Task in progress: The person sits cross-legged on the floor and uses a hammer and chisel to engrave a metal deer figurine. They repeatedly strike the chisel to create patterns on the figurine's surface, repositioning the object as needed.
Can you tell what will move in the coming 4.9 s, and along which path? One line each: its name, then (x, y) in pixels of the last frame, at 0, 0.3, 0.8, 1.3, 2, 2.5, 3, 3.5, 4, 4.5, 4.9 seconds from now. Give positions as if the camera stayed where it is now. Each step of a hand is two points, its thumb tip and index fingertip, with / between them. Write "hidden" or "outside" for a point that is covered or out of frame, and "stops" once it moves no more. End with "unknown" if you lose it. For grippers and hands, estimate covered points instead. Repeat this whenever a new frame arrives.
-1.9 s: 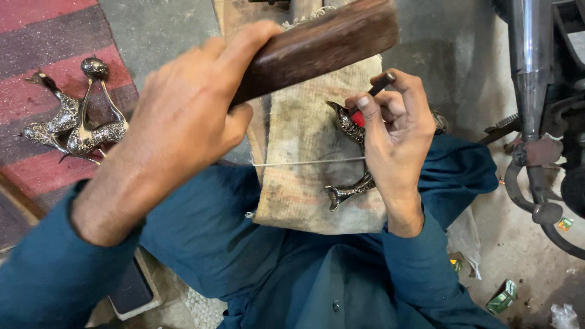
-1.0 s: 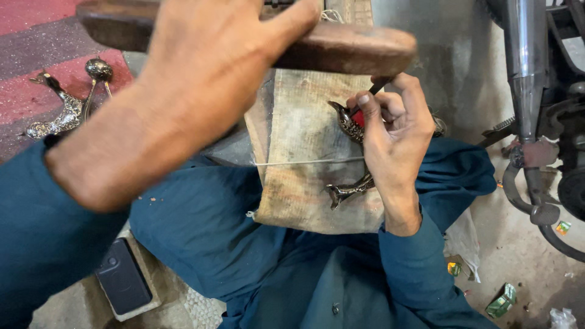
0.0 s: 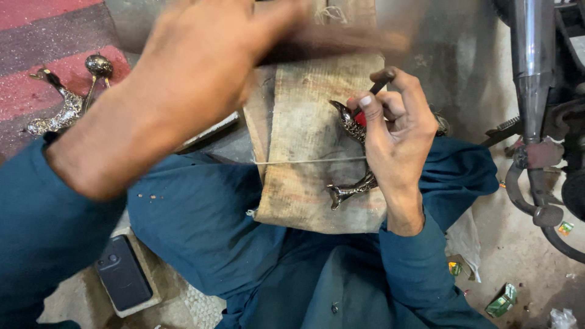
dark wooden mallet stick: (274, 38) (262, 30) (279, 26) (152, 116) (194, 164) (232, 178) (243, 181) (247, 174) (212, 163) (198, 178) (207, 153)
small metal chisel: (374, 90) (374, 90) (395, 94) (401, 90) (361, 112) (394, 88) (374, 112) (384, 120) (437, 100) (356, 82) (348, 82)
left hand: (255, 52)/(292, 6) (256, 54)/(288, 1) (228, 61)/outside (247, 145)/(212, 107) (232, 194)/(206, 171) (248, 207)/(214, 172) (257, 211)/(225, 173) (258, 203)/(232, 162) (230, 191)/(201, 156) (218, 203)/(187, 173) (224, 180)/(196, 147)
right hand: (365, 93)/(378, 75) (364, 93)/(376, 76) (398, 89)/(407, 76) (397, 91)/(404, 76) (356, 121)/(355, 103) (384, 92)/(388, 80) (368, 114)/(370, 95) (377, 126)/(379, 107) (429, 98)/(440, 88) (356, 91)/(350, 71) (345, 91)/(340, 72)

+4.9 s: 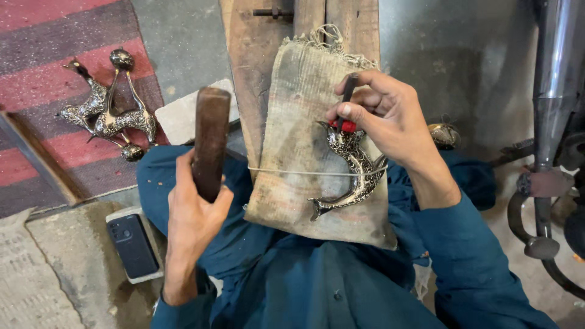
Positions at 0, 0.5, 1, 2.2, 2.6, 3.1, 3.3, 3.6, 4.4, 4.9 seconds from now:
dark wooden mallet stick: (209, 155) (241, 87) (269, 67) (261, 60) (258, 53) (263, 44) (268, 40) (262, 61) (255, 54) (267, 7)
left hand: (224, 181)/(200, 149) (229, 130)/(228, 79) (242, 111)/(267, 52) (241, 94)/(270, 37) (236, 90)/(270, 29) (240, 91)/(257, 34) (246, 97)/(261, 37) (240, 96)/(268, 39) (240, 87)/(270, 31) (238, 82)/(263, 15)
right hand: (342, 109)/(339, 89) (340, 114)/(336, 95) stops

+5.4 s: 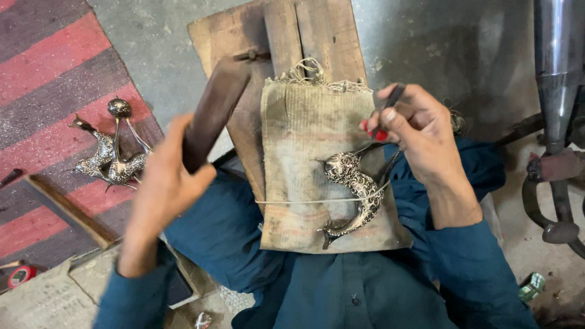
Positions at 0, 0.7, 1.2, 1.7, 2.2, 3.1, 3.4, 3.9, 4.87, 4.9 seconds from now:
dark wooden mallet stick: (210, 123) (239, 196) (218, 228) (282, 278) stops
small metal chisel: (388, 106) (399, 142) (404, 143) (382, 174) (406, 210) (421, 197) (421, 141) (415, 131) hidden hidden
engraved metal animal figurine: (364, 186) (364, 186) (364, 186) (362, 183) (366, 179) (375, 141) (365, 126) (368, 128) (373, 132) (374, 131)
thin white string: (324, 201) (324, 201) (324, 201) (324, 201) (331, 209) (331, 179) (332, 170) (339, 161) (338, 158) (337, 155)
left hand: (209, 162)/(197, 113) (234, 216)/(234, 184) (237, 227)/(216, 211) (290, 191)/(286, 168) (375, 133)/(354, 120) (355, 119)/(354, 93) (339, 113)/(336, 85) (343, 116)/(338, 100) (345, 120)/(336, 110) (346, 120)/(337, 110)
right hand: (381, 112)/(376, 97) (402, 140)/(399, 137) (396, 149)/(392, 128) (367, 178)/(375, 167) (383, 204)/(388, 203) (398, 193)/(404, 190) (398, 138)/(407, 137) (391, 120)/(403, 108) (382, 47)/(365, 87) (378, 49)/(362, 86)

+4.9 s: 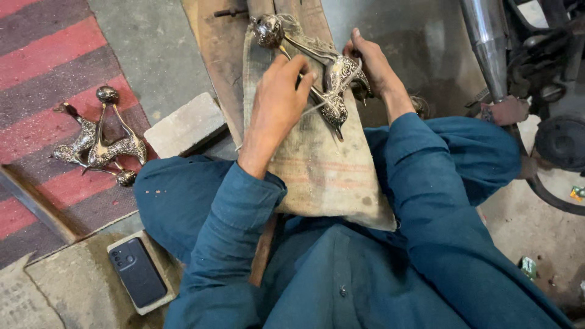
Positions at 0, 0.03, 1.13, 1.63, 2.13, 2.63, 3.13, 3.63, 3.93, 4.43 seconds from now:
dark wooden mallet stick: (265, 239) (265, 239) (267, 234) (161, 201) (235, 128) (236, 101) (254, 94) (252, 89) (230, 106) (224, 102)
small metal chisel: hidden hidden (356, 97) (341, 95) stops
engraved metal animal figurine: (340, 75) (340, 74) (318, 84) stops
thin white string: (313, 109) (312, 104) (266, 116) stops
left hand: (316, 70)/(308, 63) (317, 70)/(308, 63) (277, 245)/(256, 229) (192, 236)/(158, 213) (241, 162)/(219, 122) (234, 107)/(245, 68) (237, 108)/(251, 66) (244, 111)/(244, 70) (235, 101)/(251, 71) (235, 103)/(245, 64)
right hand: (340, 7)/(331, 48) (336, 7)/(328, 47) (350, 104)/(354, 87) (335, 99)/(337, 83) (333, 98)/(339, 85) (331, 100)/(336, 86) (334, 100)/(335, 87) (333, 101)/(336, 90) stops

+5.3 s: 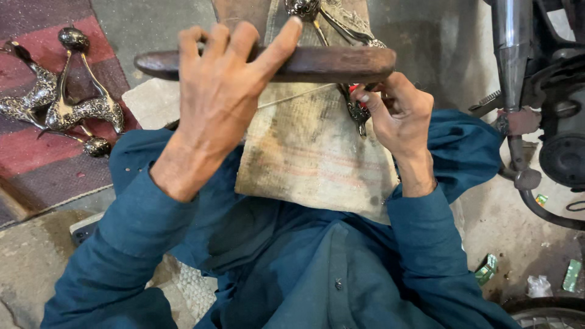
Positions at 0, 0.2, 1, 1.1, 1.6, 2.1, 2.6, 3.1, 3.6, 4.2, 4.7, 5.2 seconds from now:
dark wooden mallet stick: (270, 64) (271, 67) (280, 124) (284, 119) (286, 108) (294, 97) (305, 88) (288, 91) (311, 69) (292, 77) (316, 96) (341, 92)
small metal chisel: (372, 87) (372, 87) (373, 88) (371, 89) (372, 89) (372, 89) (372, 88) (368, 89) (365, 90) (378, 91) (382, 94) hidden
left hand: (260, 65)/(293, 19) (251, 68)/(287, 23) (266, 160)/(257, 109) (266, 155)/(262, 103) (270, 110)/(306, 73) (262, 101)/(303, 64) (263, 102)/(303, 55) (268, 95)/(306, 47) (274, 94)/(305, 44) (268, 123)/(275, 60) (285, 138)/(302, 75) (287, 98)/(351, 62)
right hand: (361, 90)/(366, 77) (365, 90)/(370, 77) (364, 90)/(373, 76) (364, 90)/(371, 79) (360, 91)/(369, 79) (360, 91)/(367, 79) (360, 92)/(365, 79) (359, 94)/(362, 82) (359, 95)/(361, 81) (372, 94)/(377, 80) (375, 93)/(386, 85) (372, 93)/(385, 82)

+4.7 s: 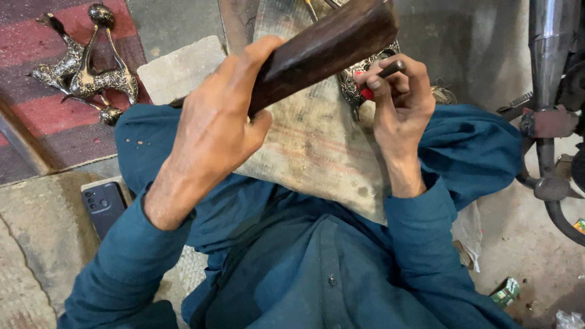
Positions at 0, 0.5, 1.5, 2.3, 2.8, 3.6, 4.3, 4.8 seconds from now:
dark wooden mallet stick: (294, 66) (317, 60) (302, 58) (321, 53) (298, 68) (300, 70) (279, 85) (293, 123)
small metal chisel: (380, 76) hidden hidden (371, 79) (370, 78) (367, 79) (372, 74) (361, 83)
left hand: (266, 112)/(273, 38) (265, 67)/(320, 23) (257, 60)/(313, 16) (258, 70)/(304, 19) (252, 74)/(298, 27) (254, 83)/(293, 36) (270, 139)/(254, 82) (273, 159)/(268, 116)
right hand: (373, 75)/(384, 66) (370, 75)/(383, 63) (365, 78)/(378, 66) (360, 78)/(371, 67) (359, 78)/(369, 71) (355, 80)/(358, 71) (372, 72)/(373, 60) (356, 85)/(362, 72)

